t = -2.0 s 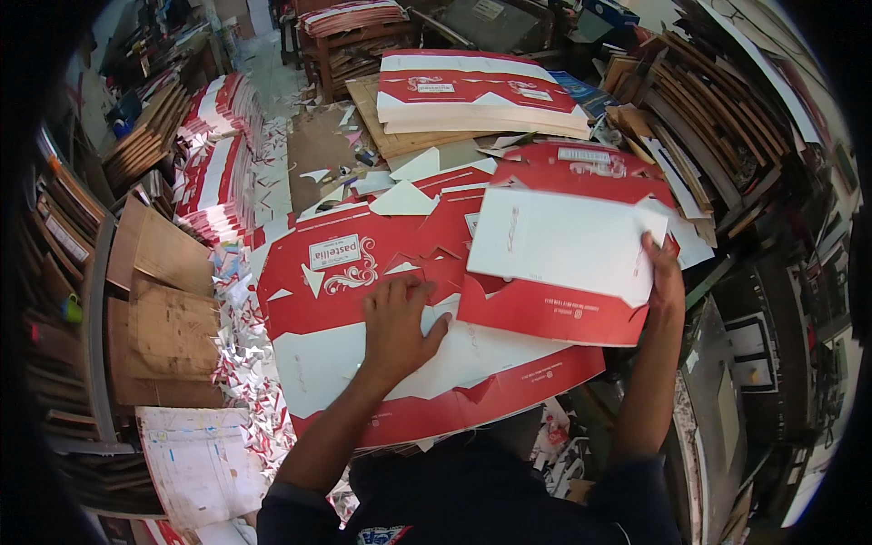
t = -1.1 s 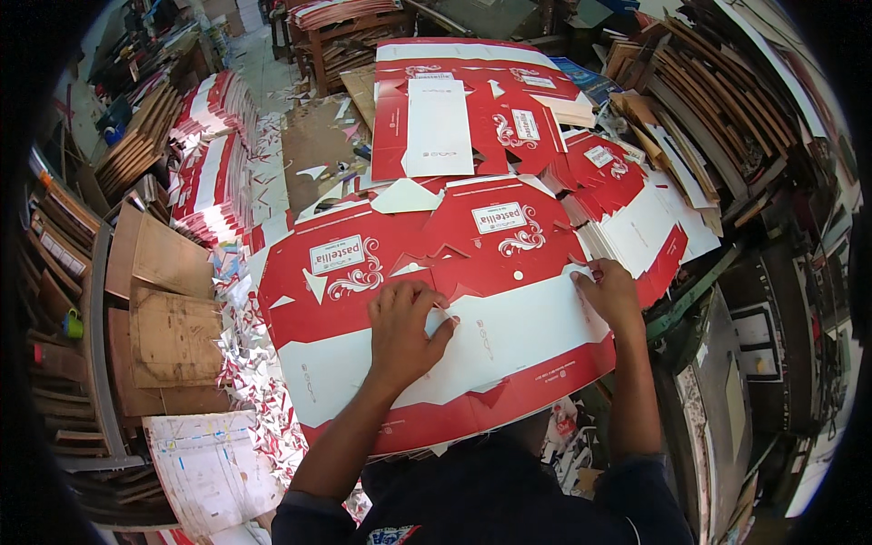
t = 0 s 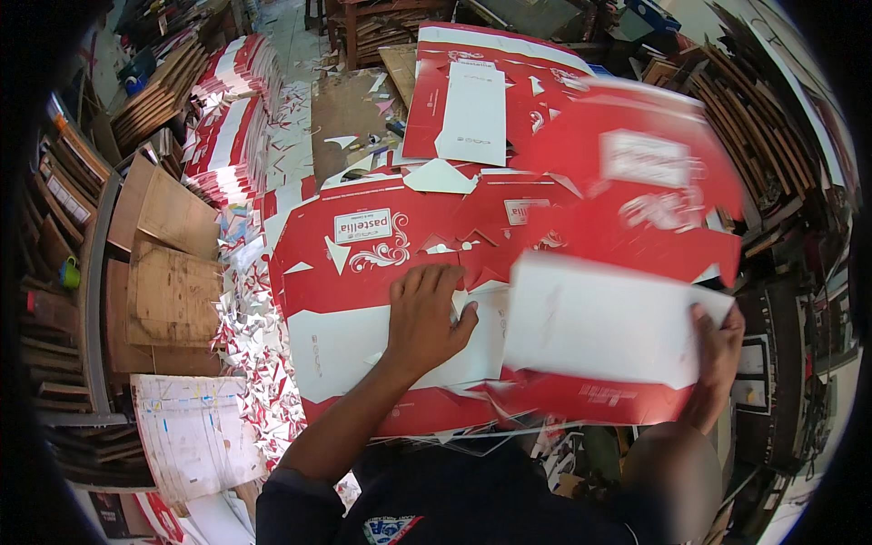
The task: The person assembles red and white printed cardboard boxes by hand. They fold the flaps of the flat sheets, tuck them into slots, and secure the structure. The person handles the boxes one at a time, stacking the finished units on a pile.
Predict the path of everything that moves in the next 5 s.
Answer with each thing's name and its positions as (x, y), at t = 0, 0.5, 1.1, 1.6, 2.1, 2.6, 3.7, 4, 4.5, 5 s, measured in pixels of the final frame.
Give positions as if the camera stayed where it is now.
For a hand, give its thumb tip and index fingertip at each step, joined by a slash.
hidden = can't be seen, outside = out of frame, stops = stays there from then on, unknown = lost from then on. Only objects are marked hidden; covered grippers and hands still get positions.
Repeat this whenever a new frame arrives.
red and white cardboard box blank: (620, 266) (715, 246) (533, 102) (508, 110) (508, 110) (508, 110) (508, 110) hidden hidden hidden
red and white cardboard box blank: (504, 238) (504, 238) (504, 238) (533, 284) (565, 283) (593, 254) (550, 98) (501, 114) stops
left hand: (472, 310)/(461, 273) (473, 310)/(458, 267) (473, 308)/(462, 274) (472, 308)/(461, 274) (472, 304)/(462, 273) (460, 304)/(456, 278) (469, 307)/(463, 279) (477, 315)/(466, 275) (401, 101)/(392, 99) (417, 56)/(407, 61)
right hand: (701, 306)/(703, 298) (740, 281)/(737, 269) (590, 147)/(581, 149) (606, 303)/(619, 299) (626, 289)/(624, 288) (678, 351)/(679, 332) (574, 140)/(569, 138) (558, 194)/(555, 193) (481, 172)/(483, 164) (469, 181)/(479, 158)

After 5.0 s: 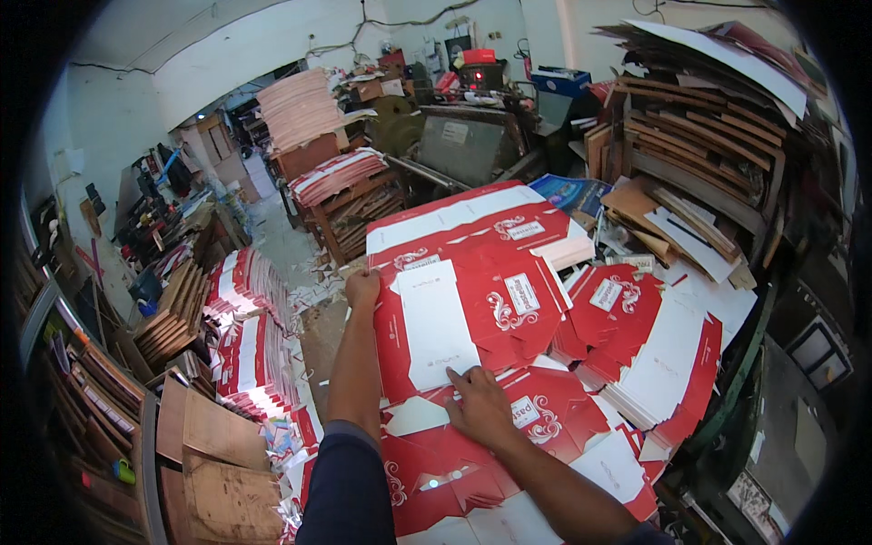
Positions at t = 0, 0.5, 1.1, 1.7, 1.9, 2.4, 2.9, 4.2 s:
left hand: (376, 269)/(370, 275) (332, 270)/(343, 274) (236, 334)/(236, 341) (353, 470)/(330, 446) (382, 429)/(370, 412) (407, 375)/(393, 373) (413, 381)/(395, 377) (346, 367)/(350, 370)
right hand: (451, 400)/(454, 372) (453, 398)/(457, 371) (452, 398)/(457, 370) (550, 295)/(537, 286) (603, 348)/(597, 352) (623, 431)/(622, 426) (624, 436)/(624, 431) (459, 389)/(463, 361)

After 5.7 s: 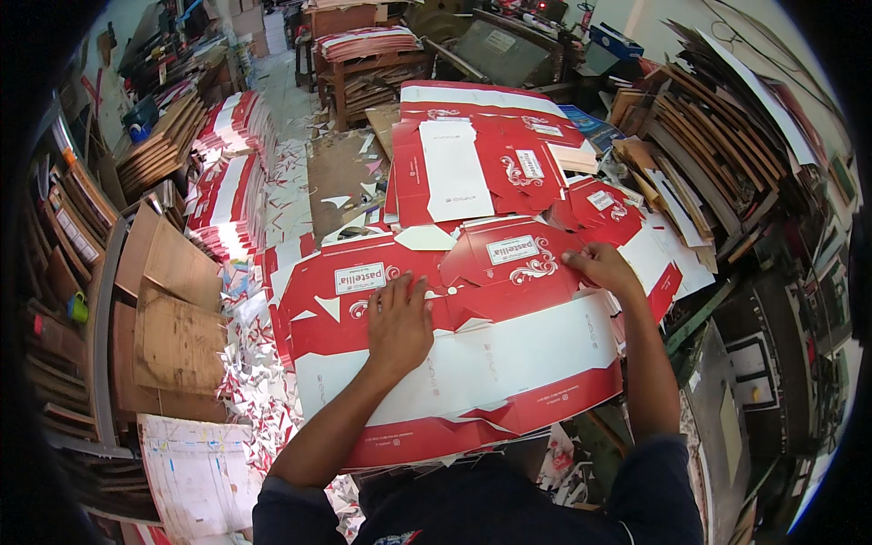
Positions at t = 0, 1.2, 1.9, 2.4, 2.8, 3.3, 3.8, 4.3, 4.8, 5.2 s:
bundle of red and white box blanks: (534, 316) (709, 306) (524, 102) (469, 172) (468, 171) (474, 171) (479, 174) (469, 154) (333, 215) (332, 185)
left hand: (427, 305)/(421, 279) (424, 303)/(416, 276) (423, 306)/(418, 279) (431, 280)/(415, 272) (446, 267)/(433, 265) (362, 216)/(351, 209) (423, 186)/(409, 193) (427, 220)/(415, 199) (284, 297)/(251, 270) (283, 241)/(273, 239)
right hand: (566, 257)/(584, 268) (783, 342)/(776, 331) (590, 122)/(582, 117) (481, 215)/(494, 196) (467, 231)/(474, 214) (471, 230)/(474, 214) (490, 224)/(491, 216) (516, 201)/(507, 184) (438, 261)/(430, 245) (433, 262)/(429, 248)

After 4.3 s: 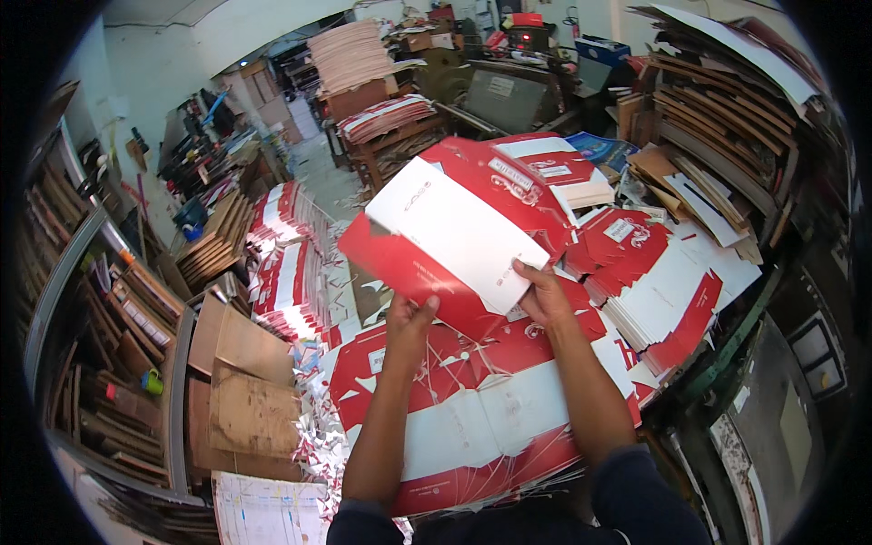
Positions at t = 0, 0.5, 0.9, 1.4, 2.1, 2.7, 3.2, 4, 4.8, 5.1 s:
bundle of red and white box blanks: (461, 232) (354, 310) (351, 284) (334, 284) (320, 324) (334, 419) (340, 400) (336, 384) (325, 362) (330, 356)
left hand: (436, 299)/(425, 282) (323, 378)/(298, 358) (318, 334)/(313, 331) (275, 318)/(288, 311) (286, 353)/(291, 353) (394, 387)/(358, 343) (389, 346)/(363, 337) (384, 340)/(366, 319) (387, 338)/(373, 301) (398, 326)/(378, 318)
right hand: (518, 262)/(511, 246) (441, 338)/(437, 323) (448, 335)/(448, 321) (436, 345)/(430, 330) (451, 354)/(450, 339) (438, 366)/(426, 347) (410, 331)/(411, 313) (412, 339)/(402, 331) (418, 305)/(415, 286) (417, 304)/(418, 286)

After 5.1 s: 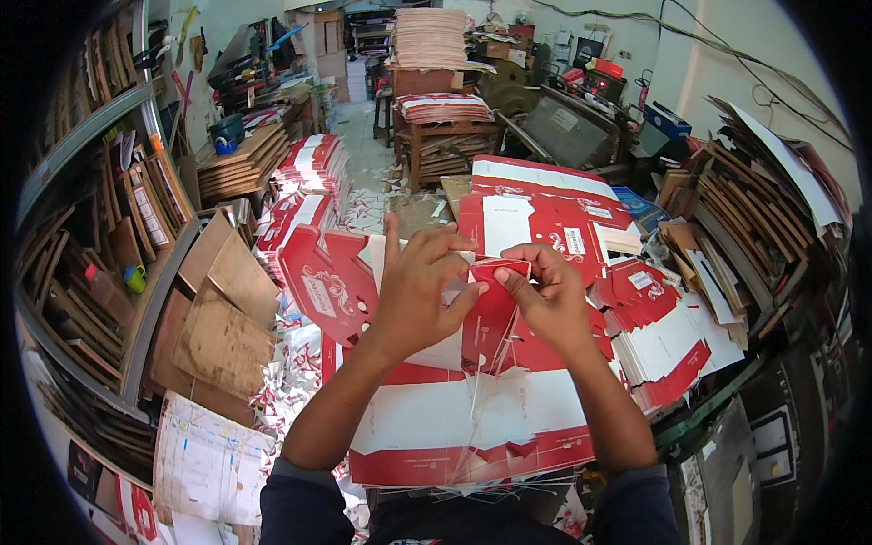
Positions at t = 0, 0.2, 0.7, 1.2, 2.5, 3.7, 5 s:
bundle of red and white box blanks: (395, 300) (395, 309) (396, 304) (386, 310) (392, 309) (389, 321) (414, 324)
thin cardboard trim strips: hidden hidden hidden hidden (501, 288) (541, 304) (420, 394)
left hand: (476, 291)/(460, 277) (480, 290)/(457, 287) (474, 296)/(466, 295) (474, 301)/(451, 290) (463, 298)/(470, 285) (459, 254)/(451, 250) (470, 252)/(449, 250)
right hand: (501, 275)/(505, 261) (503, 277)/(506, 261) (495, 283)/(498, 267) (487, 288)/(494, 272) (491, 278)/(507, 257) (547, 308)/(554, 302) (380, 430)/(385, 415)

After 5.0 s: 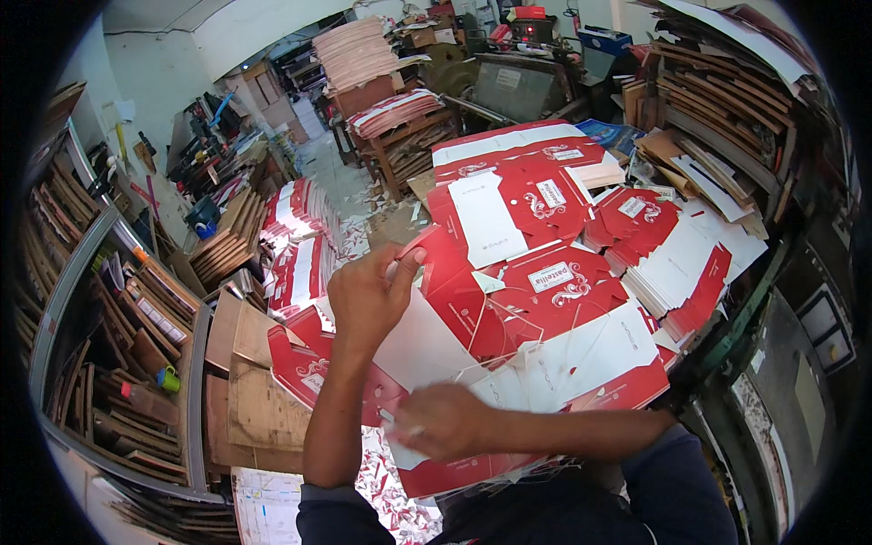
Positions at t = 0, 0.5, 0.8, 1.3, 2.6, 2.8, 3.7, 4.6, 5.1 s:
bundle of red and white box blanks: (395, 341) (402, 350) (406, 353) (410, 359) (333, 227) (413, 219) (498, 211) stops
red and white cardboard box blank: (575, 331) (575, 331) (575, 331) (575, 331) (575, 331) (575, 331) (575, 331) (600, 328) (695, 248)
left hand: (421, 254)/(405, 259) (416, 271)/(405, 271) (388, 283)/(380, 283) (365, 293)/(359, 292) (172, 279)/(194, 256) (253, 284)/(275, 256) (468, 249)/(465, 259) (487, 310)/(478, 301) (486, 308)/(473, 296)
right hand: (402, 447)/(403, 431) (479, 328)/(483, 306) (506, 294)/(502, 297) (471, 359)/(463, 352) (477, 352)/(488, 305) (541, 308)/(540, 290) (599, 317)/(605, 308) (645, 301)/(645, 290) (749, 275)/(752, 262)

